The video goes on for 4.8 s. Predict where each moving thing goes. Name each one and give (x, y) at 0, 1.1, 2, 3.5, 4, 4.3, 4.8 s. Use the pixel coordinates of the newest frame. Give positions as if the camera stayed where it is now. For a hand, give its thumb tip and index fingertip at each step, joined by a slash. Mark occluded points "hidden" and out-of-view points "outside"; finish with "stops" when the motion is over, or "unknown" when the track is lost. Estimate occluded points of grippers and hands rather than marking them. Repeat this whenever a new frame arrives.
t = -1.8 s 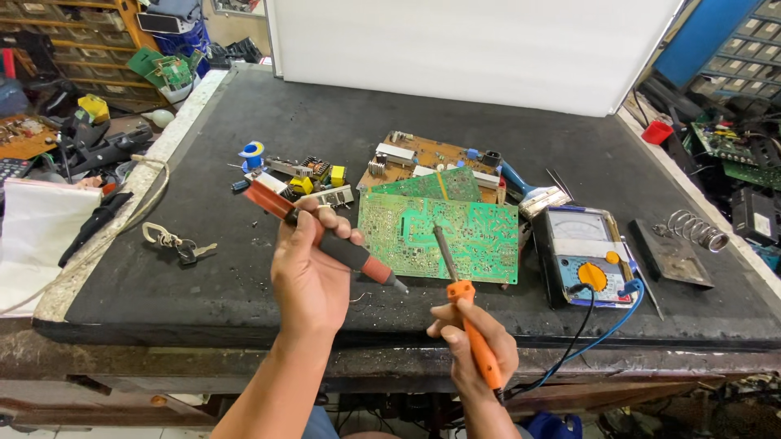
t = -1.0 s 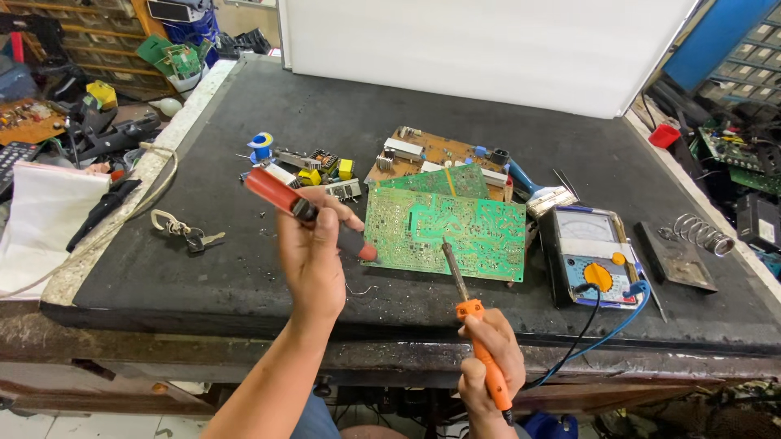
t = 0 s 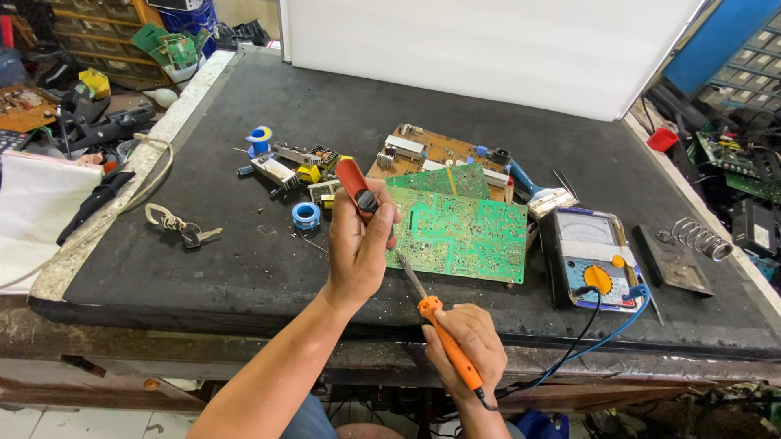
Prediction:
red and black desoldering pump: (370, 207) (416, 242) (362, 226) (363, 290) (370, 213) (379, 207) (381, 207)
orange soldering iron: (439, 323) (463, 333) (444, 323) (452, 322) (449, 322) stops
left hand: (385, 211)/(384, 193) (426, 250)/(432, 242) (383, 233)/(382, 212) (367, 282)/(386, 302) (388, 216)/(386, 210) (397, 212)/(394, 198) (398, 213)/(397, 197)
right hand: (426, 328)/(436, 317) (455, 345)/(466, 328) (434, 329)/(446, 316) (441, 328)/(452, 312) (438, 330)/(449, 315) stops

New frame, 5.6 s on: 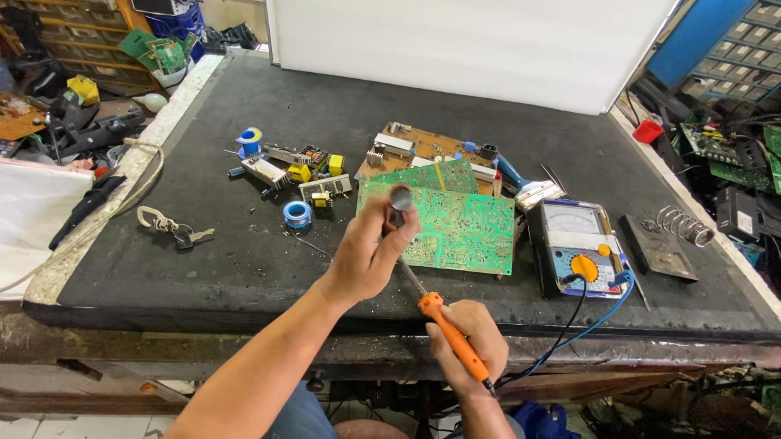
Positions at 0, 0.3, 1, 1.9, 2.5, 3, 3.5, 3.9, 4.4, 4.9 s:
red and black desoldering pump: (398, 210) (346, 236) (349, 220) (412, 220) (337, 289) (322, 255) (339, 239) (346, 240) (347, 243) (355, 234)
orange soldering iron: (441, 320) (446, 315) (437, 311) (444, 316) (443, 312) (498, 223) (474, 238) stops
left hand: (410, 228)/(412, 219) (358, 263)/(378, 259) (365, 231)/(370, 211) (422, 235)/(417, 237) (331, 276)/(359, 314) (336, 257)/(344, 248) (359, 233)/(356, 227) (366, 235)/(365, 230) (371, 238)/(367, 232) (377, 234)/(377, 225)
right hand: (431, 329)/(443, 313) (434, 321)/(447, 308) (426, 317)/(434, 303) (437, 323)/(445, 311) (431, 319)/(442, 305) (510, 212)/(501, 212) (473, 241)/(474, 230) (470, 244)/(470, 231) stops

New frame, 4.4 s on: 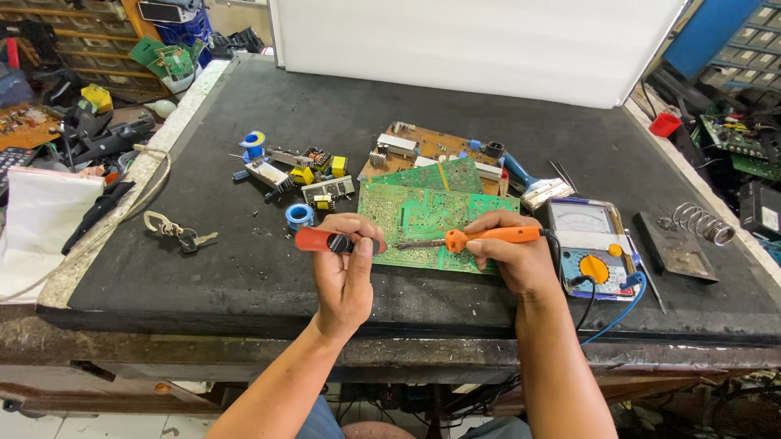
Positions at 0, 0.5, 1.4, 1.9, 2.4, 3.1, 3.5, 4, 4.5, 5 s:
red and black desoldering pump: (343, 244) (351, 236) (372, 223) (346, 296) (337, 255) (349, 230) (351, 227) (354, 231) (364, 225) (383, 230)
orange soldering iron: (471, 239) (471, 238) (497, 212) (477, 237) (474, 239) (473, 240) (472, 241) (474, 239) (473, 239) (485, 231)
left hand: (366, 239)/(363, 233) (373, 235)/(373, 226) (396, 238)/(408, 230) (333, 263)/(363, 296) (345, 248)/(350, 231) (368, 227)/(370, 214) (368, 225)/(370, 215) (370, 232)/(375, 223) (380, 224)/(386, 216) (403, 238)/(408, 229)
right hand: (470, 246)/(470, 230) (471, 245)/(469, 229) (494, 220)/(503, 204) (471, 234)/(479, 232) (470, 239)/(476, 231) (469, 238)/(474, 230) (469, 241)/(474, 230) (471, 243)/(474, 232) (469, 241)/(472, 230) (483, 227)/(487, 221)

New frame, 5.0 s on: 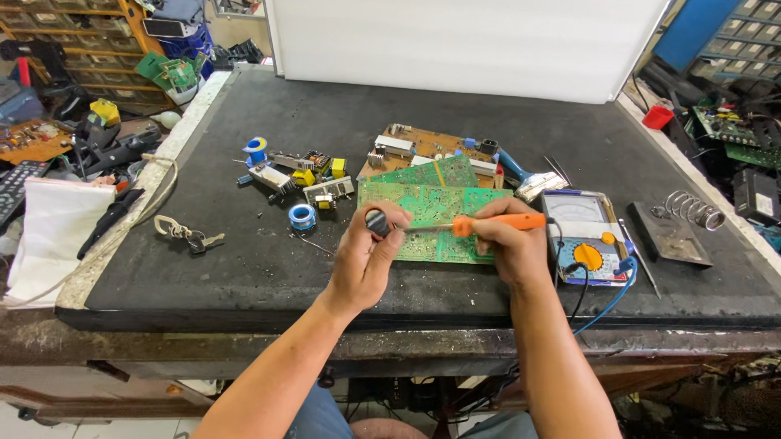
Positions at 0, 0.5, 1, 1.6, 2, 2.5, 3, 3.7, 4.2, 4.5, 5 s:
red and black desoldering pump: (378, 224) (333, 292) (333, 248) (336, 232) (339, 237) (343, 234) (356, 232) (338, 281) (343, 269) (339, 265) (338, 266)
orange soldering iron: (478, 224) (475, 200) (452, 187) (449, 198) (450, 199) (450, 201) (450, 202) (462, 195) (455, 197) stops
left hand: (398, 231)/(402, 223) (294, 258)/(346, 306) (342, 253)/(354, 242) (352, 230)/(354, 220) (359, 233)/(359, 226) (363, 232)/(366, 226) (374, 230)/(380, 224) (323, 278)/(360, 313) (333, 245)/(353, 249) (344, 247)/(344, 233) (344, 247)/(342, 234)
right hand: (476, 221)/(480, 215) (475, 181)/(478, 192) (452, 187)/(454, 183) (446, 199)/(444, 188) (448, 203)/(446, 191) (450, 205)/(448, 194) (451, 203)/(447, 193) (458, 191)/(462, 189) (451, 197)/(456, 193) (450, 197)/(451, 189) (449, 207)/(451, 196)

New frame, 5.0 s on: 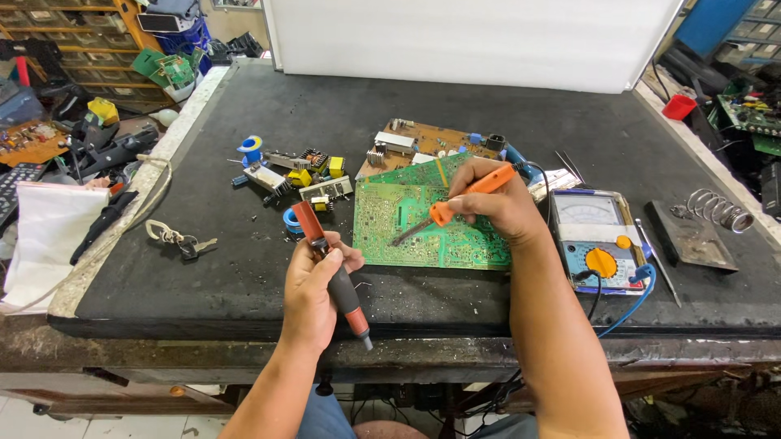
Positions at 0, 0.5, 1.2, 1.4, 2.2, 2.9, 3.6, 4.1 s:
red and black desoldering pump: (332, 272) (335, 273) (338, 273) (338, 273) (339, 273) (335, 233) (340, 241) (372, 251)
left hand: (338, 252)/(337, 237) (341, 253)/(340, 237) (345, 251)/(346, 237) (345, 250)/(345, 237) (347, 250)/(348, 236) (356, 236)/(354, 216) (361, 235)/(359, 227) (393, 247)/(393, 236)

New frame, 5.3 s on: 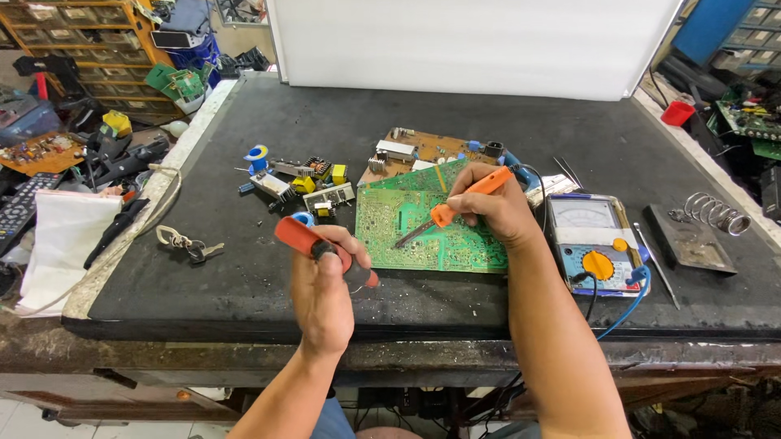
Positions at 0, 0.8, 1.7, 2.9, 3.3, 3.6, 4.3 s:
red and black desoldering pump: (330, 254) (342, 248) (381, 272) (335, 265) (353, 270) (355, 270) (350, 229)
orange soldering iron: (455, 207) (455, 211) (482, 184) (452, 210) (445, 215) (443, 216) (434, 198)
left hand: (328, 253)/(353, 245) (364, 243)/(362, 233) (405, 270)/(409, 260) (350, 280)/(348, 262) (358, 294)/(354, 264) (356, 291)/(353, 270) (356, 246)/(348, 226)
right hand: (449, 205)/(451, 196) (454, 213)/(453, 203) (486, 182)/(492, 181) (452, 210)/(452, 200) (443, 216)/(441, 206) (442, 216)/(440, 206) (435, 201)/(429, 191)

